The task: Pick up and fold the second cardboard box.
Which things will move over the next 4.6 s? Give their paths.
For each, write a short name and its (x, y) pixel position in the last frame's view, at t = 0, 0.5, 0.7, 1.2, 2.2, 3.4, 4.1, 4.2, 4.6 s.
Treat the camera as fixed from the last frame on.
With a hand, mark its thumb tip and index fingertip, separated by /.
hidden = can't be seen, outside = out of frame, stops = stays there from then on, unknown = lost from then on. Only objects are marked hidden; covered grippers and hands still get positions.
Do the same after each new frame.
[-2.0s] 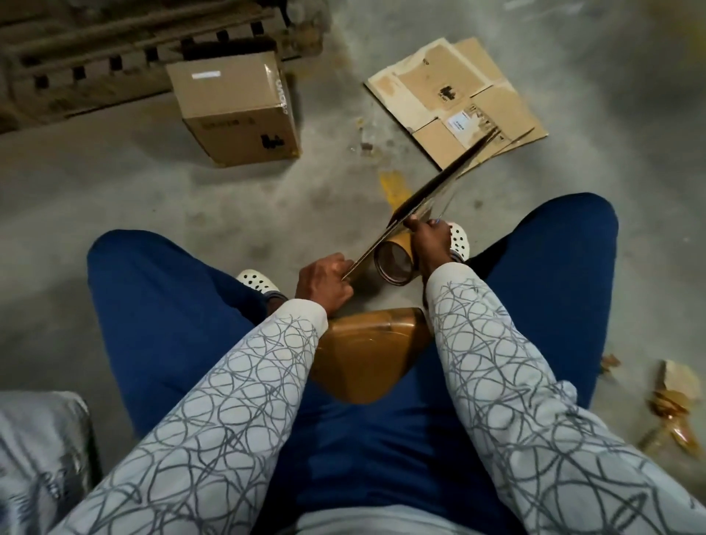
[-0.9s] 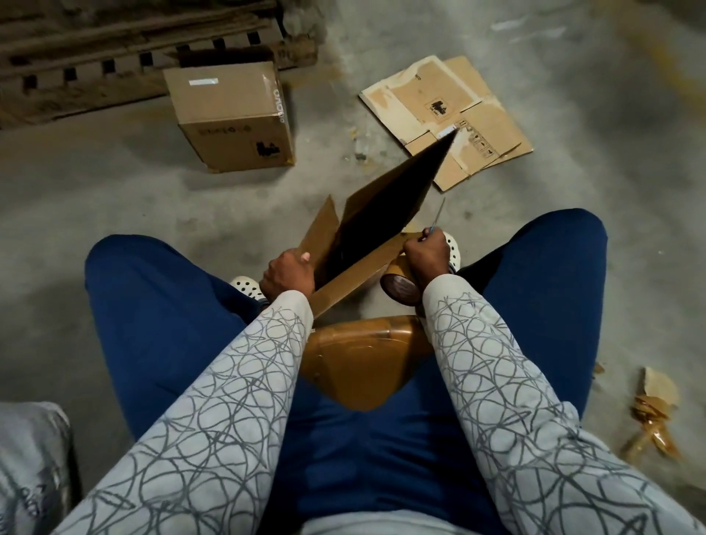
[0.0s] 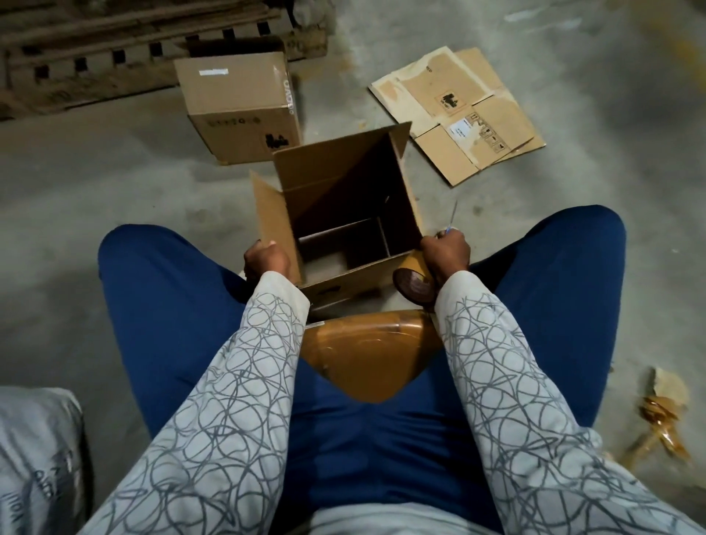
brown cardboard box with torn pale patch: (340, 221) (355, 216) (347, 213) (348, 211) (354, 201) (356, 189) (361, 166) (355, 164) (352, 177)
roll of brown packing tape: (415, 279) (421, 265) (417, 275) (411, 279) (411, 286) (384, 275) (374, 259) (368, 259) (363, 281)
blue utility knife: (450, 224) (453, 206) (434, 218) (423, 214) (405, 223) (381, 212) (406, 215) (401, 214) (380, 229)
left hand: (271, 242)/(265, 240) (278, 241)/(273, 238) (273, 242)/(276, 241) (275, 236)/(279, 238) (363, 277)/(349, 258) (344, 255)/(344, 227) (388, 211)/(392, 219) (374, 198)/(373, 208) (294, 166)/(280, 161)
right hand: (425, 241)/(436, 241) (416, 219)/(444, 211) (416, 237)/(421, 229) (409, 245)/(415, 221) (401, 253)/(410, 237) (374, 244)/(386, 222) (386, 229)/(405, 219) (377, 230)/(400, 218) (367, 247)/(386, 226)

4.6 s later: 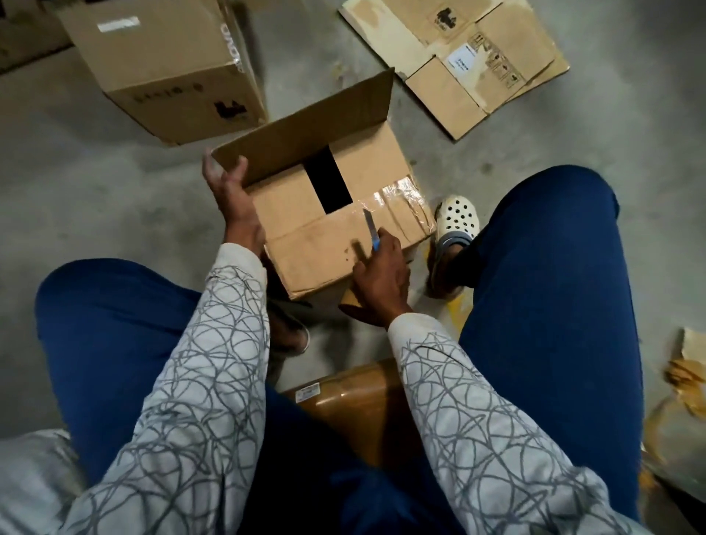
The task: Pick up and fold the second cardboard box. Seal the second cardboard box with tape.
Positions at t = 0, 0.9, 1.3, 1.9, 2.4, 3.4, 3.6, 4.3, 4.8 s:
brown cardboard box with torn pale patch: (329, 193) (341, 234) (331, 329) stops
roll of brown packing tape: (360, 304) (371, 293) (389, 273) (363, 284) (338, 279) (317, 299) (319, 299) (341, 275) (341, 279)
blue utility knife: (374, 235) (417, 228) (486, 213) (432, 230) (399, 244) (388, 263) (389, 260) (406, 243) (393, 248)
left hand: (250, 166)/(231, 158) (328, 244)/(299, 213) (359, 242)/(371, 240) (334, 305)/(347, 301) (323, 296)/(348, 318) (285, 280)/(276, 274) (278, 275)/(271, 271) (330, 286)/(321, 261) (322, 284)/(321, 280)
right hand: (361, 262)/(381, 229) (385, 247)/(390, 228) (422, 209)/(456, 229) (392, 229)/(385, 235) (356, 283)/(383, 277) (340, 316)/(373, 292) (345, 310)/(373, 294) (352, 285)/(384, 273) (348, 289)/(371, 282)

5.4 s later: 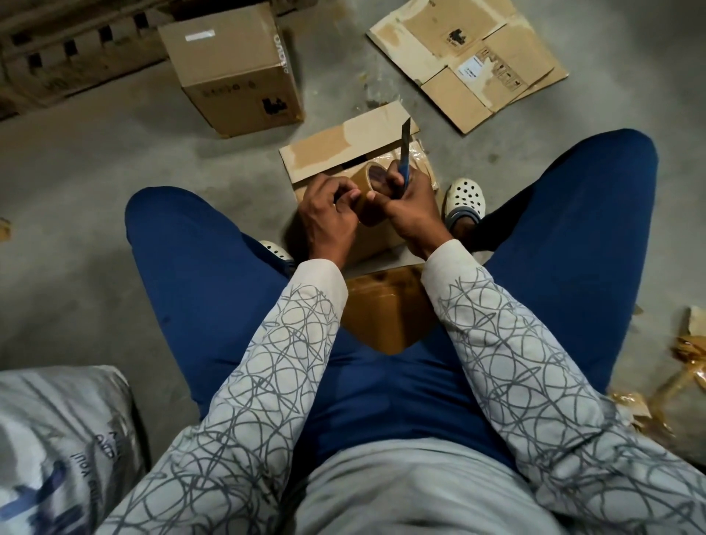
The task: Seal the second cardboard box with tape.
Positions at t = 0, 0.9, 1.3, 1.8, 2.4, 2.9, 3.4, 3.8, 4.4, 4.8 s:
roll of brown packing tape: (370, 190) (374, 189) (371, 188) (358, 180) (358, 179) (368, 204) (365, 211) (367, 194) (369, 168) (366, 176)
blue utility knife: (405, 158) (404, 162) (403, 163) (394, 162) (381, 170) (400, 177) (387, 174) (410, 163) (433, 149) (415, 158)
left hand: (348, 193)/(352, 195) (362, 193)/(361, 189) (353, 193)/(356, 191) (347, 186)/(341, 179) (342, 196)/(337, 190) (346, 195)/(344, 179) (346, 203)/(345, 197) (334, 183)/(339, 180) (355, 176)/(342, 157) (345, 181)/(342, 181)
right hand: (367, 197)/(381, 184) (371, 197)/(376, 184) (367, 197)/(375, 189) (364, 190)/(372, 183) (351, 197)/(357, 179) (371, 198)/(388, 189) (375, 208)/(382, 194) (386, 191)/(401, 184) (392, 172)/(407, 167) (387, 184)/(398, 179)

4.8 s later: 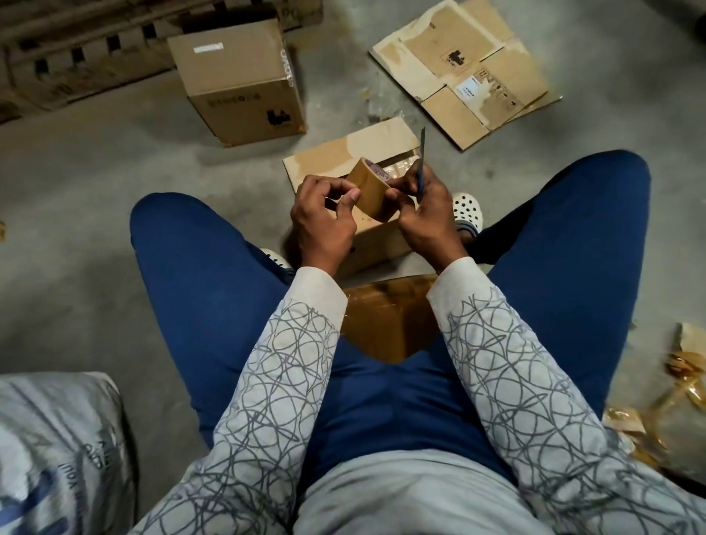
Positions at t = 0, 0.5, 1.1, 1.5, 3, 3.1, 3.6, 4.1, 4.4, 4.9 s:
roll of brown packing tape: (372, 188) (367, 186) (341, 185) (361, 196) (353, 209) (358, 205) (383, 229) (364, 215) (376, 214) (338, 174)
blue utility knife: (420, 171) (426, 168) (437, 157) (427, 160) (410, 165) (407, 166) (400, 164) (406, 180) (407, 174) (348, 136)
left hand: (351, 192)/(348, 191) (338, 182)/(341, 180) (373, 215)/(323, 164) (385, 232)/(350, 170) (374, 206)/(336, 198) (381, 214)/(333, 184) (368, 203)/(367, 195) (332, 200)/(332, 201) (346, 212)/(338, 214) (310, 179)/(300, 184)
right hand: (392, 196)/(402, 191) (386, 189)/(404, 189) (385, 180)/(403, 166) (384, 185)/(402, 174) (385, 192)/(396, 183) (386, 194)/(394, 183) (379, 197)/(387, 172) (362, 206)/(393, 197) (364, 201)/(396, 188) (344, 194)/(351, 154)

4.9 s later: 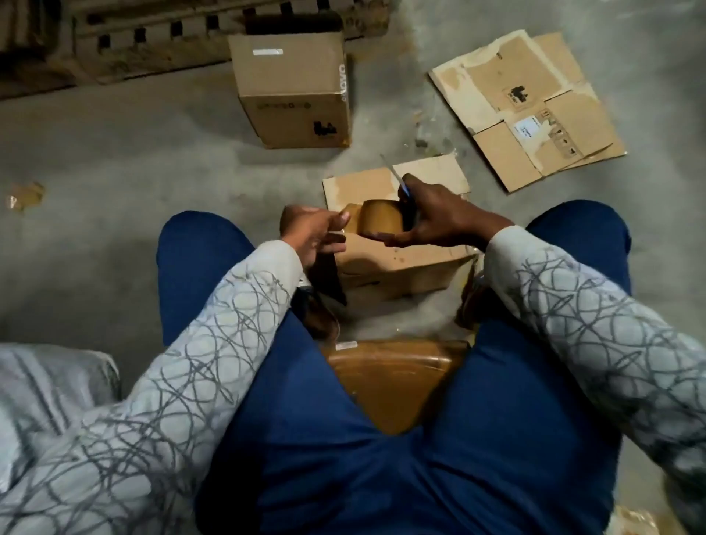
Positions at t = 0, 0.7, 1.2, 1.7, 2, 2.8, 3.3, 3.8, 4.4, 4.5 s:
brown cardboard box with torn pale patch: (395, 232) (395, 232) (395, 232) (395, 232) (395, 232) (397, 217) (405, 219) (414, 231) stops
roll of brown packing tape: (382, 220) (363, 206) (350, 213) (344, 210) (344, 207) (376, 202) (438, 195) (457, 204) (514, 229) (514, 229)
blue utility knife: (402, 184) (359, 186) (344, 192) (339, 195) (338, 192) (368, 188) (438, 170) (456, 185) (513, 211) (511, 212)
left hand: (351, 218)/(339, 221) (330, 207)/(321, 212) (323, 222)/(315, 229) (323, 231)/(323, 240) (351, 233)/(340, 221) (355, 243)/(326, 220) (357, 245)/(331, 218) (359, 245)/(341, 222) stops
right hand: (386, 245)/(401, 203) (373, 209)/(372, 188) (359, 216)/(351, 192) (356, 220)/(347, 193) (352, 218)/(347, 193) (383, 204)/(384, 183) (434, 193)/(457, 166) (454, 197)/(478, 185) (534, 244)/(531, 213) (532, 239)/(530, 211)

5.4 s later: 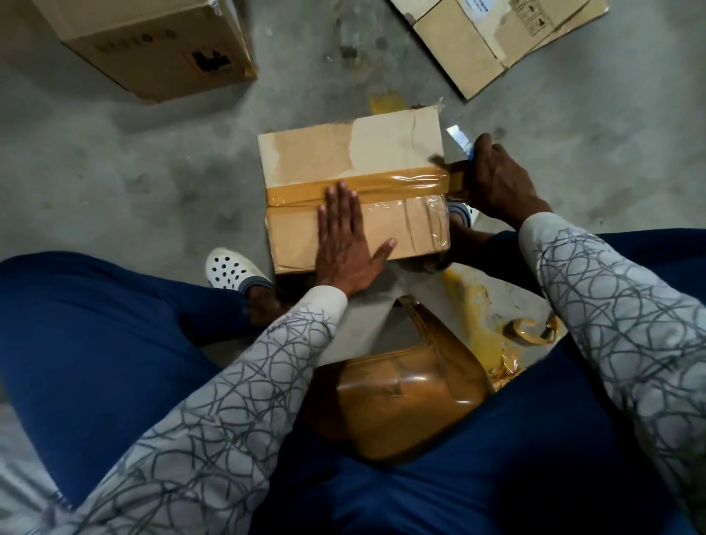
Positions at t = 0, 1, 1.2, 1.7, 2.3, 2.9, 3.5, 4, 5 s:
brown cardboard box with torn pale patch: (355, 190) (302, 136) (298, 143) (306, 154) stops
roll of brown packing tape: (463, 180) (371, 219) (362, 222) (375, 233) (390, 234) (395, 239) stops
blue utility knife: (466, 147) (390, 191) (383, 196) (392, 186) (362, 169) (375, 149) (391, 208) (388, 217) (388, 214)
left hand: (392, 238)/(347, 192) (324, 249)/(346, 193) (330, 232)/(329, 227) (381, 236)/(382, 243) (393, 259)/(397, 257) (397, 253)/(400, 257) (404, 247)/(408, 259) (404, 248)/(406, 263) (403, 256)/(403, 252)
right hand: (452, 192)/(478, 153) (376, 244)/(398, 190) (361, 249)/(384, 198) (379, 218)/(393, 196) (371, 197)/(380, 178) (352, 186)/(381, 168) (421, 206)/(396, 202) (413, 209)/(393, 204) (405, 210)/(404, 210)

